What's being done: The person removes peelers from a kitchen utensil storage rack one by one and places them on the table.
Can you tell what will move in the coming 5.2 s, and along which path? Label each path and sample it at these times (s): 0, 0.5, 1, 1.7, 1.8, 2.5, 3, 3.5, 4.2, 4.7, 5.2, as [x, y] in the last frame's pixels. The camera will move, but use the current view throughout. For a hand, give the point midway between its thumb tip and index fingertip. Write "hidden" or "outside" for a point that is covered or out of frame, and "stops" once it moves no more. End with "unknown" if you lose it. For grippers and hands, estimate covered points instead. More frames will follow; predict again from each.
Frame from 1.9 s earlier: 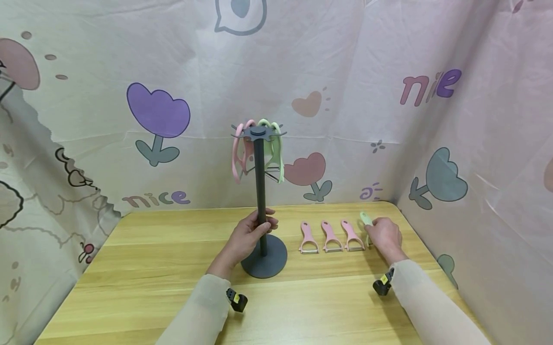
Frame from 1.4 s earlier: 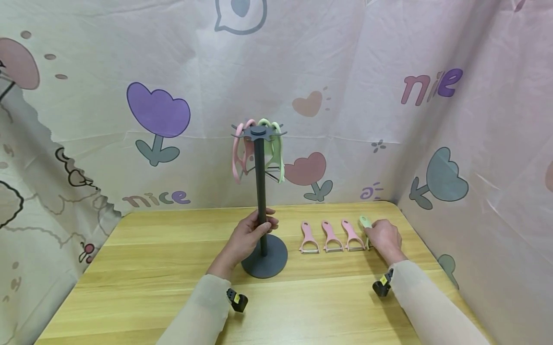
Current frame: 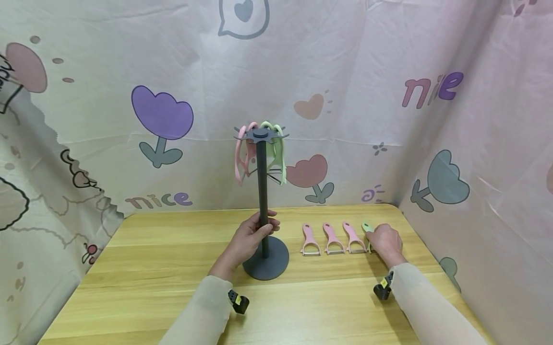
left hand: [269, 221] [268, 221] [268, 220] [268, 220] [268, 220] [264, 228] [251, 238] [245, 246] [243, 250] [243, 251] [238, 245]
right hand: [369, 241] [369, 232] [353, 219] [316, 220] [310, 219] [286, 222] [261, 221] [252, 223] [250, 219] stops

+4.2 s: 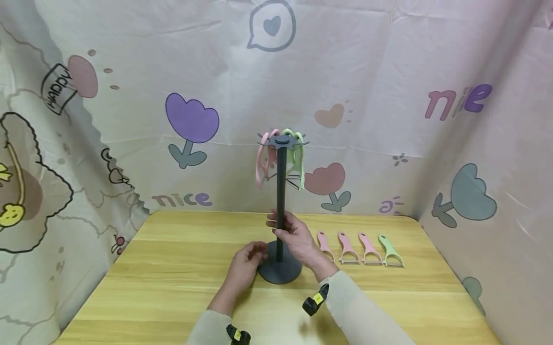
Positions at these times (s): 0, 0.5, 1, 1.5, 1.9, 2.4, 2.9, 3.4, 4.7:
left hand: [258, 252] [258, 253] [253, 246] [247, 226] [243, 211] [241, 184] [247, 165] [254, 156] [254, 157]

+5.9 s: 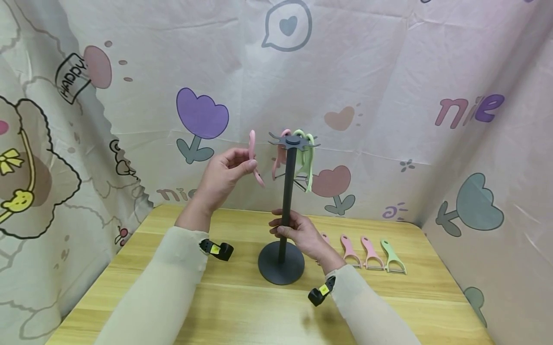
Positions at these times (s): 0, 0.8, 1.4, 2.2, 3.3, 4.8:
pink peeler: [253, 159] [251, 179] [247, 200] [241, 226] [243, 256] [246, 241]
left hand: [250, 160] [247, 182] [242, 203] [235, 228] [235, 259] [238, 245]

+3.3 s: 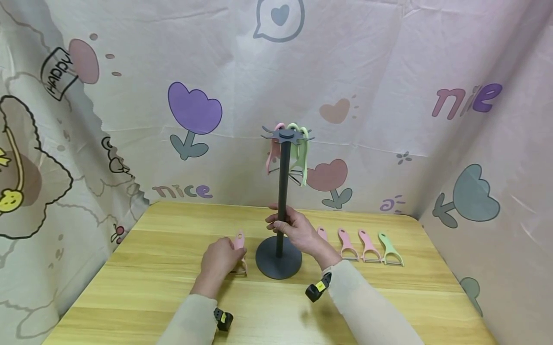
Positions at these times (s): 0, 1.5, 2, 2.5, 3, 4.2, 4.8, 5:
pink peeler: [240, 251] [243, 236] [242, 236] [243, 235] [243, 235] [243, 236] [242, 235] [239, 237]
left hand: [232, 254] [235, 241] [234, 243] [234, 242] [233, 242] [233, 241] [233, 240] [232, 234]

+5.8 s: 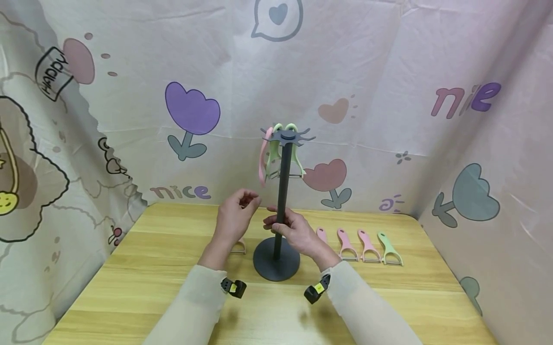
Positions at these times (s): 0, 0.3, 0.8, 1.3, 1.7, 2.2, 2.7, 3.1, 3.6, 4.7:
pink peeler: [264, 155] [264, 155] [264, 155] [264, 155] [262, 156] [262, 156] [259, 153] [257, 151] [252, 152] [237, 182]
left hand: [252, 199] [253, 190] [246, 172] [256, 157] [259, 154] [260, 154] [257, 152] [255, 149] [250, 150] [232, 182]

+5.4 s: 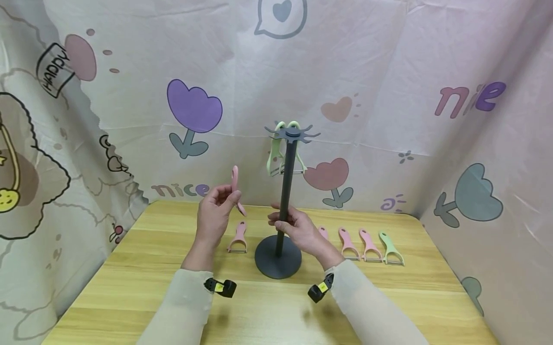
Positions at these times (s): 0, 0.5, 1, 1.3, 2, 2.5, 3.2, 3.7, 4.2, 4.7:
pink peeler: [235, 191] [230, 204] [222, 215] [218, 218] [216, 229] [219, 231] stops
left hand: [230, 191] [223, 203] [216, 213] [211, 218] [208, 230] [210, 235] [213, 238] [213, 239] [213, 238] [211, 233]

